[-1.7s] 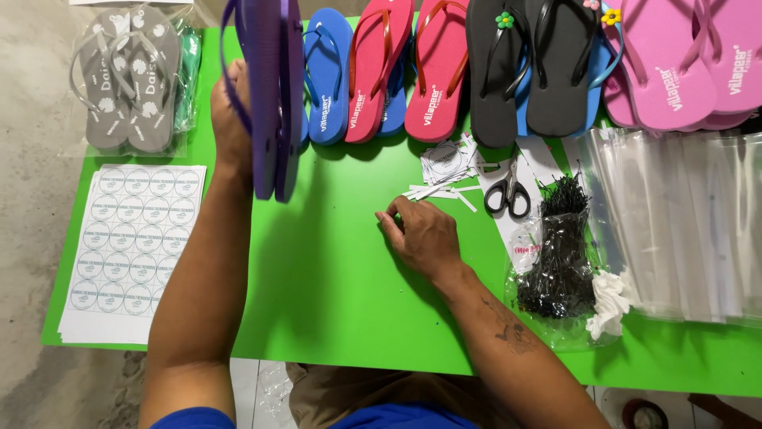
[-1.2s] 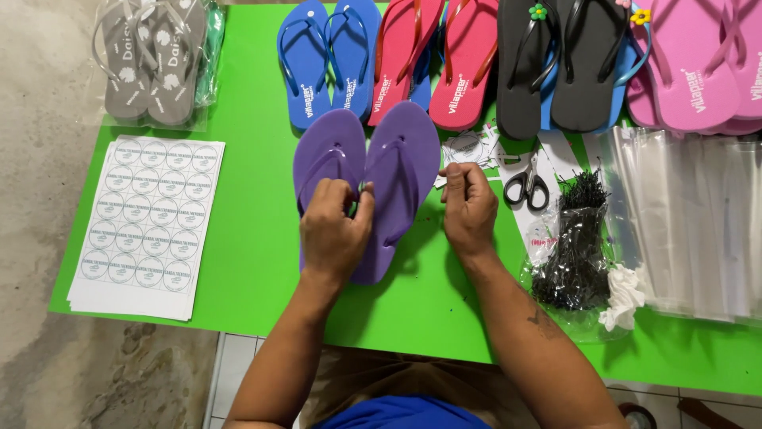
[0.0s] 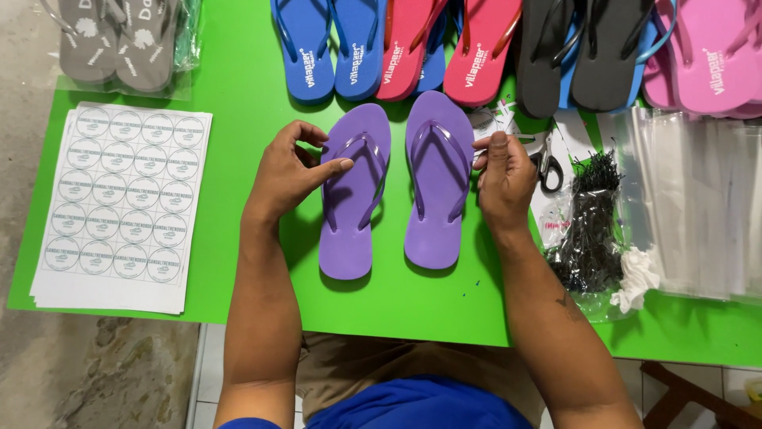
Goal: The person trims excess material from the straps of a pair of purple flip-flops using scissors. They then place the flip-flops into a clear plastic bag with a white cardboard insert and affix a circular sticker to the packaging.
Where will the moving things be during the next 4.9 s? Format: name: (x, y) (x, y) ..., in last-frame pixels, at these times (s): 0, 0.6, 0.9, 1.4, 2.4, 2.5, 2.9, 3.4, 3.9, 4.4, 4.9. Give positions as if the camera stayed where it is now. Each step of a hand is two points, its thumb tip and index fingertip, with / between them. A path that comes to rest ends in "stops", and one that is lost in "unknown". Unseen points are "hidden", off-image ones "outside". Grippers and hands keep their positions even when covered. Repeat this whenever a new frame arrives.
purple flip-flop (left foot): (352, 191) (352, 157) (382, 161) (378, 169) (443, 103) (443, 107) (457, 102) (452, 97) (406, 82) (392, 72) (404, 72)
black-handled scissors: (544, 160) (544, 160) (544, 160) (544, 160) (544, 160) (544, 160) (544, 160) (544, 160) (541, 167) (519, 163) (457, 199)
left hand: (350, 163)/(326, 142) (339, 136)/(342, 132) (377, 146)/(382, 144) (368, 158)/(379, 152) (410, 153)/(405, 129) (410, 151)/(405, 128) (417, 160)/(408, 130) (423, 167)/(409, 149) (383, 147)/(385, 134) (394, 150)/(372, 133) (400, 160)/(376, 146)
right hand: (502, 133)/(474, 150) (447, 173)/(440, 167) (412, 199)/(416, 193) (406, 203)/(407, 186) (451, 169)/(457, 148) (451, 168)/(456, 149) (440, 179)/(461, 150) (477, 151)/(480, 143) (531, 179)/(551, 188) (517, 188)/(524, 190) (454, 220)/(476, 217)

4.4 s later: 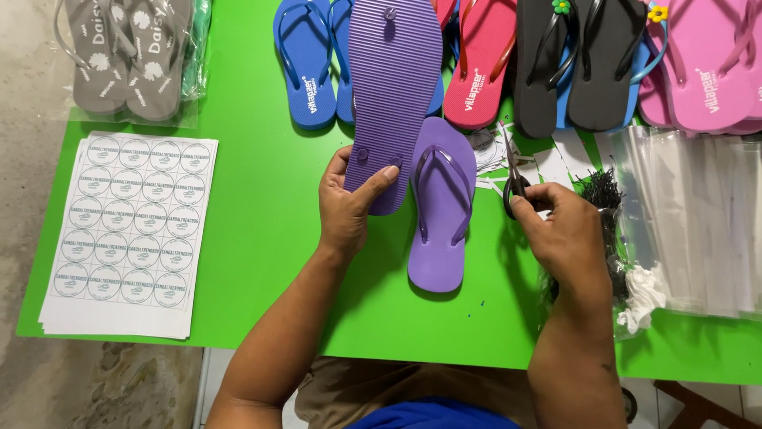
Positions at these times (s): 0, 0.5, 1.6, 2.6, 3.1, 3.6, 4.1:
purple flip-flop (left foot): (389, 95) (401, 95) (427, 125) (419, 114) (422, 119) (433, 140) (433, 144)
black-handled scissors: (514, 179) (454, 215) (454, 218) (468, 195) (464, 201) (462, 209) (460, 211)
left hand: (393, 168)/(372, 152) (399, 178)/(376, 164) (414, 186)/(392, 174) (406, 180)/(392, 166) (410, 184)/(395, 164) (403, 195)/(395, 170) (399, 200)/(393, 176)
right hand: (514, 203)/(521, 204) (453, 235)/(474, 232) (449, 238)/(468, 243) (470, 215)/(498, 205) (468, 216)/(495, 208) (474, 222)/(497, 214) (469, 226)/(493, 219)

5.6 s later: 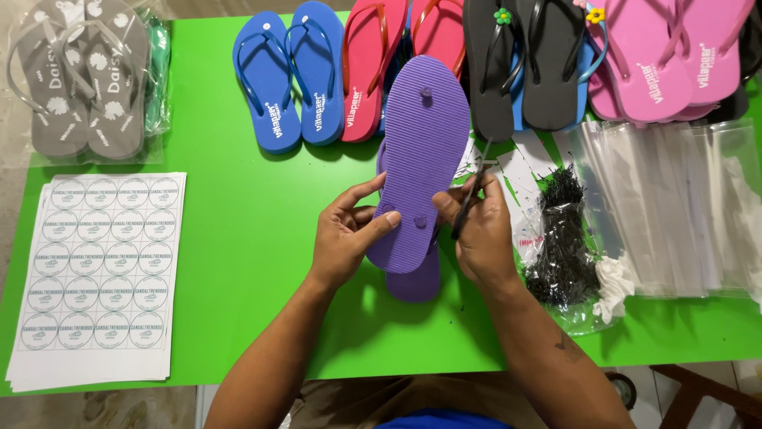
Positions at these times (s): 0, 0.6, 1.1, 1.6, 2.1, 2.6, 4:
purple flip-flop (left foot): (418, 164) (434, 219) (433, 216) (426, 237) (398, 247) (388, 252) (350, 185)
black-handled scissors: (474, 188) (545, 170) (537, 168) (504, 177) (479, 204) (488, 199) (410, 229)
left hand: (400, 217)/(389, 174) (399, 241)/(408, 198) (409, 239)/(393, 164) (425, 250)/(404, 187) (404, 210)/(394, 189) (374, 189)/(383, 193) (351, 197)/(355, 186)
right hand: (435, 192)/(465, 185) (505, 161)/(517, 171) (487, 163)/(505, 167) (460, 187)/(477, 174) (431, 202)/(472, 194) (443, 192)/(468, 191) (392, 246)/(432, 233)

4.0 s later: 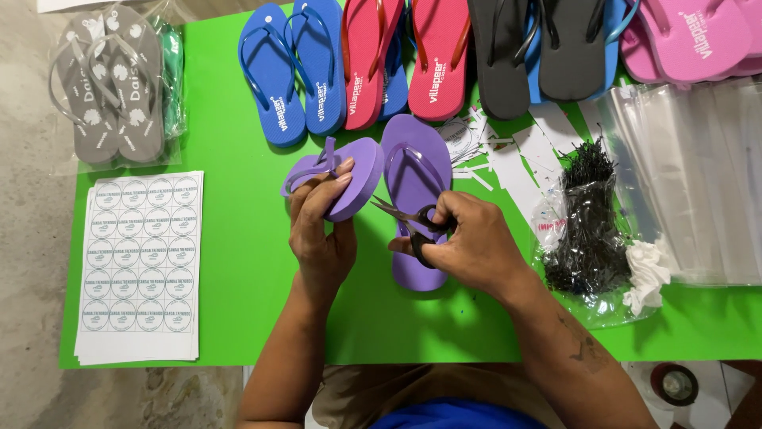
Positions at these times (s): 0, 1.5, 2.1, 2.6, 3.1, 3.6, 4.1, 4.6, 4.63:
purple flip-flop (left foot): (343, 181) (293, 226) (363, 273) (353, 228) (313, 222) stops
purple flip-flop (right foot): (418, 200) (418, 200) (418, 200) (418, 200) (409, 204) (406, 198) (443, 150) (468, 152) (467, 152)
black-handled scissors: (417, 222) (482, 177) (446, 207) (487, 176) (474, 167) (461, 163) (536, 141) (550, 149) (550, 150)
left hand: (345, 193)/(348, 182) (235, 197)/(245, 187) (353, 198)/(384, 186) (348, 185)/(354, 179) (281, 162)/(287, 159) (287, 162)/(280, 148) (446, 194)/(428, 156) (450, 200)/(441, 167) (447, 199)/(440, 166)
right hand: (398, 239)/(441, 225) (444, 182)/(451, 173) (397, 224)/(419, 196) (436, 175)/(464, 166) (429, 171)/(465, 155) (425, 173)/(456, 163) (498, 134)/(529, 129) (510, 143)/(545, 138) (510, 143)/(545, 138)

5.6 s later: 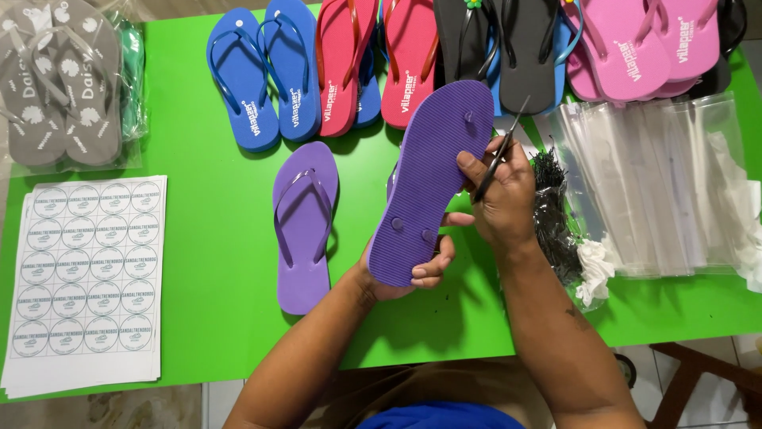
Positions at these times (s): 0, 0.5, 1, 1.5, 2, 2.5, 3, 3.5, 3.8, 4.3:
purple flip-flop (right foot): (427, 182) (443, 174) (406, 219) (399, 228) (368, 252) (362, 269) (238, 196) (306, 192) (311, 195) (311, 197)
black-handled scissors: (501, 153) (517, 151) (462, 181) (447, 179) (456, 180) (420, 247) (437, 183) (406, 201) (406, 206) (406, 211)
left hand: (422, 223)/(469, 214) (377, 179)/(398, 171) (388, 183)/(392, 169) (416, 237)/(385, 179) (359, 191)/(366, 199) (375, 211)/(386, 220) (261, 210)/(218, 209) (324, 176)/(331, 164) (338, 181)/(342, 170) (339, 184)/(343, 173)
right hand: (461, 152)/(487, 147) (471, 150)/(506, 145) (418, 200)/(452, 173) (413, 194)/(432, 172) (466, 174)/(426, 212) (420, 257)/(416, 269) (426, 205)/(426, 218) (407, 225)/(422, 211) (403, 226)/(420, 217) (406, 230)/(423, 223)

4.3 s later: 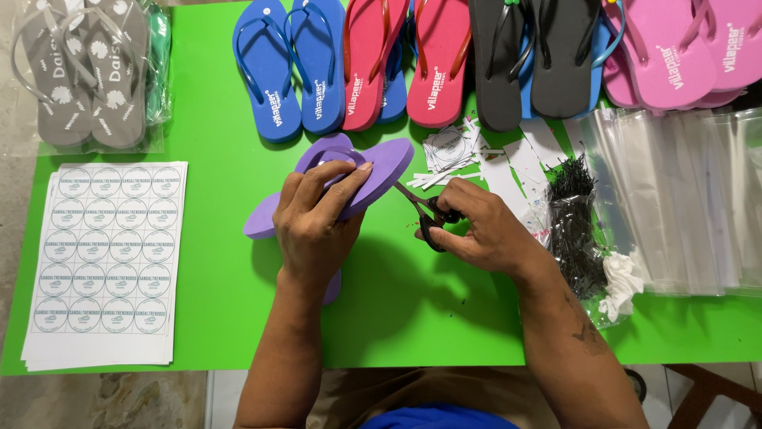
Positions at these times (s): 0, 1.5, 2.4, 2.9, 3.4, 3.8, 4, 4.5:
purple flip-flop (right foot): (337, 188) (313, 211) (427, 232) (404, 240) (393, 251) (329, 192) (323, 190) (326, 185)
black-handled scissors: (427, 209) (485, 169) (465, 172) (446, 213) (451, 225) (480, 179) (481, 181) (478, 191)
left hand: (364, 178)/(369, 166) (253, 198)/(225, 176) (442, 240)/(364, 149) (416, 220)/(367, 151) (403, 223)/(377, 142) (273, 166)/(337, 143) (271, 166)/(318, 134) (291, 177)/(337, 147)
right hand: (427, 227)/(444, 221) (483, 185)/(456, 181) (425, 197)/(446, 178) (431, 224)/(451, 237) (447, 247)/(470, 256) (462, 195)/(500, 222) (470, 195)/(500, 219) (475, 188)/(482, 189)

